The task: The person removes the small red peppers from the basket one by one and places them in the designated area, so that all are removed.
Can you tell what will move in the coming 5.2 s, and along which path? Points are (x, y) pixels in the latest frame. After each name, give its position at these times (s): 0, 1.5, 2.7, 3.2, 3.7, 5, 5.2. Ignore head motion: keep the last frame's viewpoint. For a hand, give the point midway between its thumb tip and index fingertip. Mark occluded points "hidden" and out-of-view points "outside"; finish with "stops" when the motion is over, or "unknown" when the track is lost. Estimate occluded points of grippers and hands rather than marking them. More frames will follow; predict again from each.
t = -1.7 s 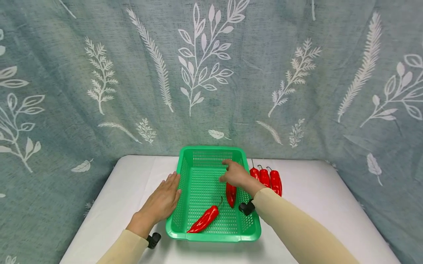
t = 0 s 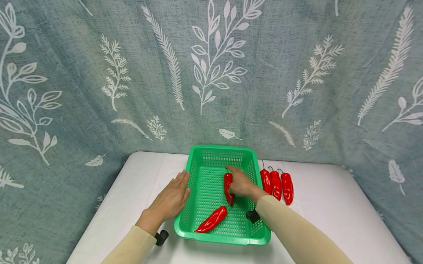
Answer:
small red pepper: (229, 188) (219, 190) (225, 175) (238, 175) (255, 174) (308, 184) (309, 187)
right hand: (233, 176) (219, 183) (227, 163) (238, 162) (255, 161) (305, 172) (306, 175)

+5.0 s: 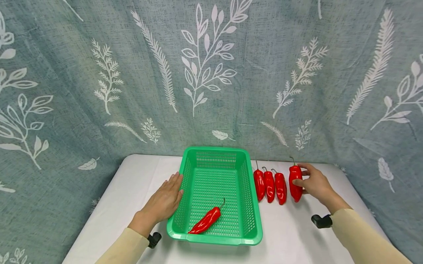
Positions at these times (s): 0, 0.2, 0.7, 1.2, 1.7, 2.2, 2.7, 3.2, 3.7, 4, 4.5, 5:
small red pepper: (295, 183) (296, 185) (296, 187) (294, 187) (291, 187) (290, 187) (287, 189) stops
small red pepper: (206, 221) (206, 221) (206, 221) (206, 221) (206, 221) (206, 221) (206, 221) (206, 221) (206, 221) (206, 221) (206, 221) (198, 217)
right hand: (298, 171) (298, 175) (297, 177) (296, 178) (295, 178) (297, 177) (293, 174) (272, 165) (236, 176) (220, 188) (209, 200) (204, 193)

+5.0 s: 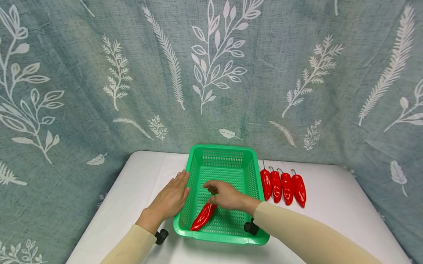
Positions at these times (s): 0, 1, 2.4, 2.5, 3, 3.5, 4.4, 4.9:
small red pepper: (204, 216) (202, 212) (201, 201) (202, 199) (207, 186) (218, 179) (245, 174) (269, 174)
right hand: (210, 192) (207, 198) (204, 190) (205, 188) (210, 175) (221, 168) (248, 163) (272, 161)

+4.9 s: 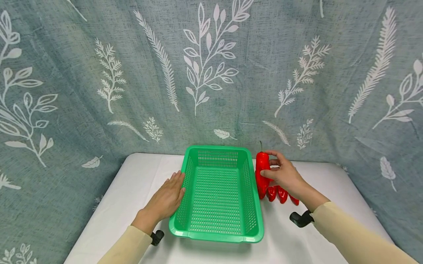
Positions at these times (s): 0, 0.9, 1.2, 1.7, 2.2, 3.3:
small red pepper: (262, 173) (298, 177) (303, 179) (307, 184) (307, 188) (306, 188)
right hand: (265, 160) (300, 167) (306, 169) (311, 175) (310, 178) (308, 180)

